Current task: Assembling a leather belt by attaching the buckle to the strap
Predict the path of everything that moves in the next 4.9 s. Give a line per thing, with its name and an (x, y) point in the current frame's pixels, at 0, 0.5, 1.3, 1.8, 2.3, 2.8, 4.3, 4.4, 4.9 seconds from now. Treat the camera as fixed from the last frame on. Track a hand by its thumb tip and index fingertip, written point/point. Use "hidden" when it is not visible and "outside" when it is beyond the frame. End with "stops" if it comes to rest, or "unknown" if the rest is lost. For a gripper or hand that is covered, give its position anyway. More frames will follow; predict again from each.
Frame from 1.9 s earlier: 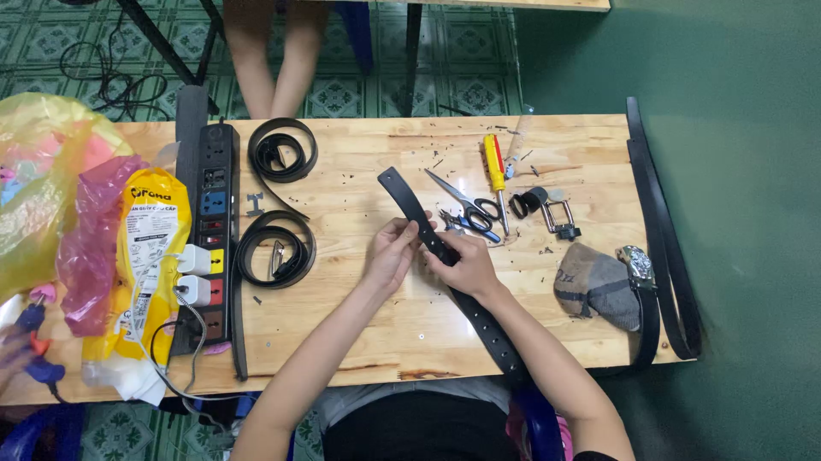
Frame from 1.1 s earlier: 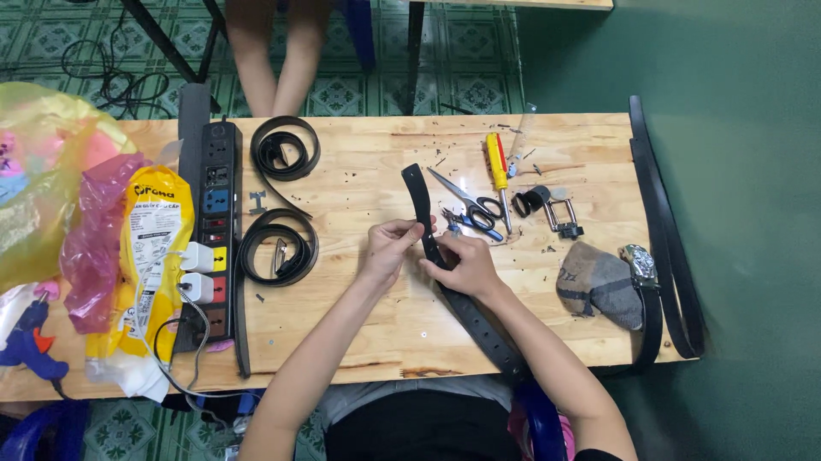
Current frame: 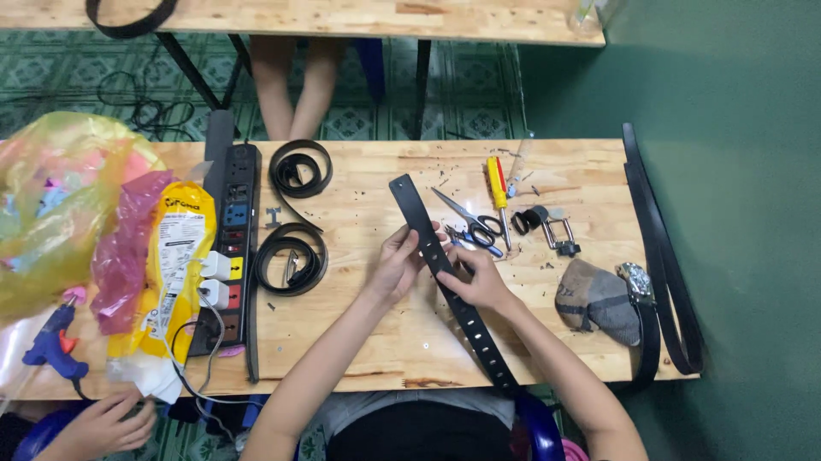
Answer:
long black perforated belt strap: (480, 338) (490, 359) (435, 288) (384, 318) (362, 331) (339, 341) (339, 343) (334, 347) (330, 350)
left hand: (419, 231)/(428, 219) (378, 243)/(419, 228) outside/(307, 413) outside outside (230, 444)/(233, 431) (444, 254)/(445, 243) stops
right hand: (433, 277)/(449, 274) (443, 285)/(444, 312) (641, 33)/(639, 25) (556, 88)/(523, 93) (448, 191)/(444, 177) (448, 214)/(433, 218) (449, 250)/(447, 247) stops

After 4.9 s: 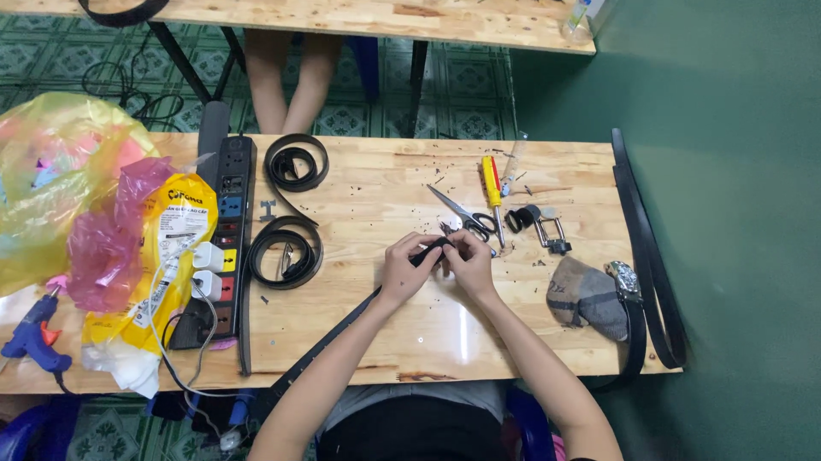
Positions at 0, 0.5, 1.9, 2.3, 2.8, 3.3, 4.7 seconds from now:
left hand: (437, 248)/(441, 239) (440, 248)/(442, 238) (441, 249)/(434, 229) (440, 255)/(437, 231) (440, 256)/(439, 234) (442, 259)/(438, 217) (442, 258)/(437, 231)

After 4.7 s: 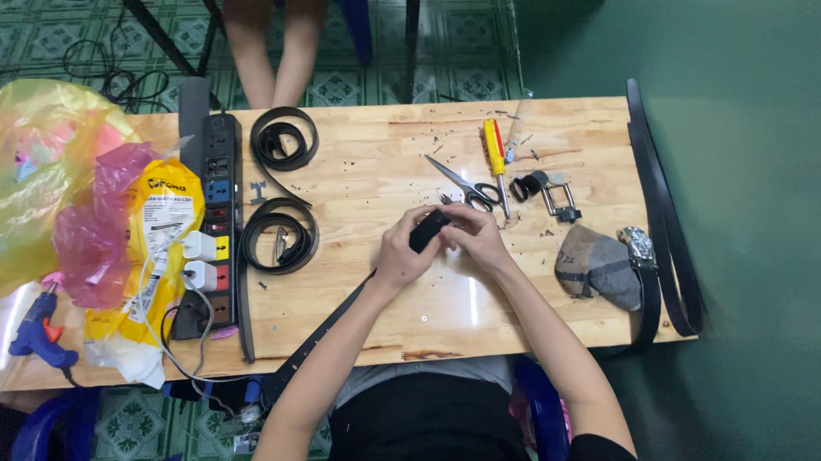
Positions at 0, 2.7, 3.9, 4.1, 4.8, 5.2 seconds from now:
long black perforated belt strap: (321, 333) (342, 315) (333, 320) (331, 320) (346, 312) (350, 310)
left hand: (441, 234)/(434, 206) (417, 209)/(412, 201) (420, 210)/(415, 202) (419, 210)/(413, 202) (417, 210)/(413, 196) (422, 210)/(421, 198)
right hand: (440, 231)/(438, 208) (503, 433)/(481, 424) (565, 234)/(574, 242) (561, 236)/(569, 244) (561, 241)/(560, 232) (556, 237)/(556, 233)

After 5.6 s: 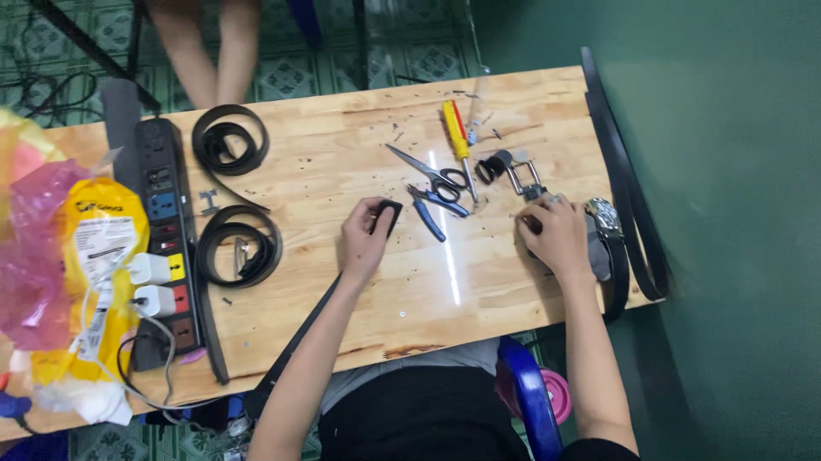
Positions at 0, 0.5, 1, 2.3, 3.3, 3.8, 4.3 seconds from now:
short black leather tab: (499, 161) (499, 161) (499, 161) (419, 203) (426, 217) (418, 230) (414, 222)
tiny metal screw: (517, 218) (496, 225) (427, 238) (388, 202) (402, 218) hidden hidden
left hand: (388, 209)/(385, 201) (406, 220)/(400, 195) (430, 244)/(432, 238) (385, 206)/(385, 199) (404, 222)/(402, 213) (393, 218)/(390, 213) (404, 219)/(403, 213)
right hand: (519, 221)/(521, 219) (498, 228)/(500, 224) (424, 245)/(424, 241) (424, 220)/(429, 216) (407, 217)/(413, 197) (413, 218)/(421, 225) (417, 220)/(414, 220)

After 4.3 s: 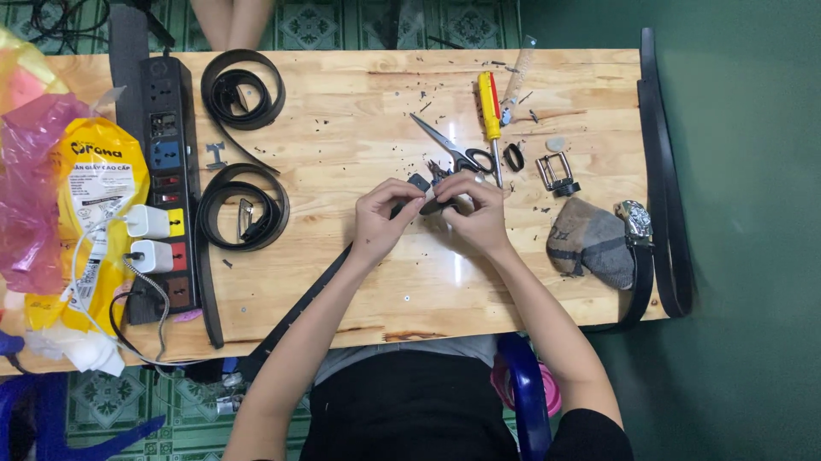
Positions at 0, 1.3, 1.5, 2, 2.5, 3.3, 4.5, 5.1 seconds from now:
short black leather tab: (435, 202) (428, 200) (425, 199) (420, 199) (420, 199) (418, 202) (392, 183) (394, 185)
left hand: (426, 199)/(425, 193) (422, 200)/(421, 193) (422, 198)/(421, 192) (420, 198)/(426, 188) (423, 200)/(428, 185) (422, 200)/(429, 190) (388, 179)/(384, 162) (392, 183)/(385, 164)
right hand: (439, 202)/(437, 201) (423, 207)/(428, 199) (425, 206)/(426, 197) (427, 207)/(427, 201) (426, 205)/(429, 197) (424, 206)/(425, 196) (486, 169)/(482, 160) (542, 182)/(573, 168)

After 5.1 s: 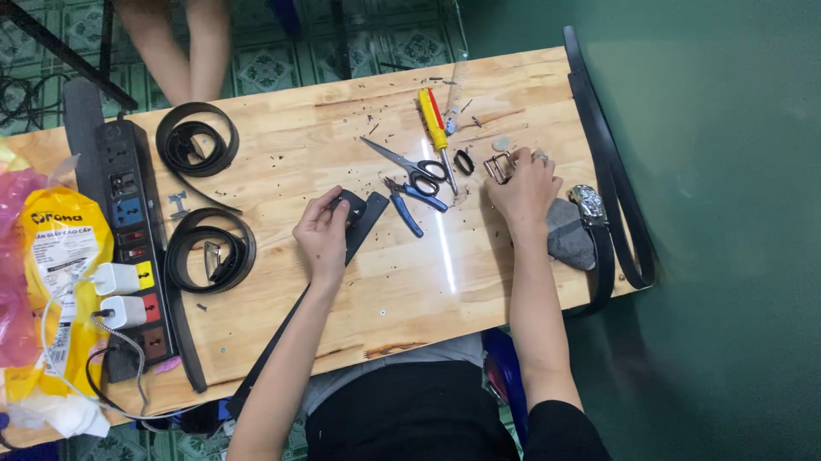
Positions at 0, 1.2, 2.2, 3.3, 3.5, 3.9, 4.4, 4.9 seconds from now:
short black leather tab: (349, 206) (366, 218) (382, 228) (385, 220) (382, 221) (392, 228) stops
metal pin buckle: (500, 168) (411, 188) (438, 181) (433, 186) (436, 185) (423, 196) (412, 203) (412, 202)
left hand: (346, 204)/(336, 188) (359, 211)/(356, 192) (378, 222)/(380, 203) (369, 216)/(376, 199) (373, 218)/(376, 197) (380, 226)/(384, 203) (385, 231)/(389, 206) (387, 247)/(393, 202)
right hand: (489, 181)/(514, 163) (412, 195)/(411, 186) (426, 181)/(424, 190) (417, 197)/(433, 181) (423, 192)/(432, 178) (410, 200)/(409, 191) (401, 207)/(398, 198) (404, 201)/(401, 193)

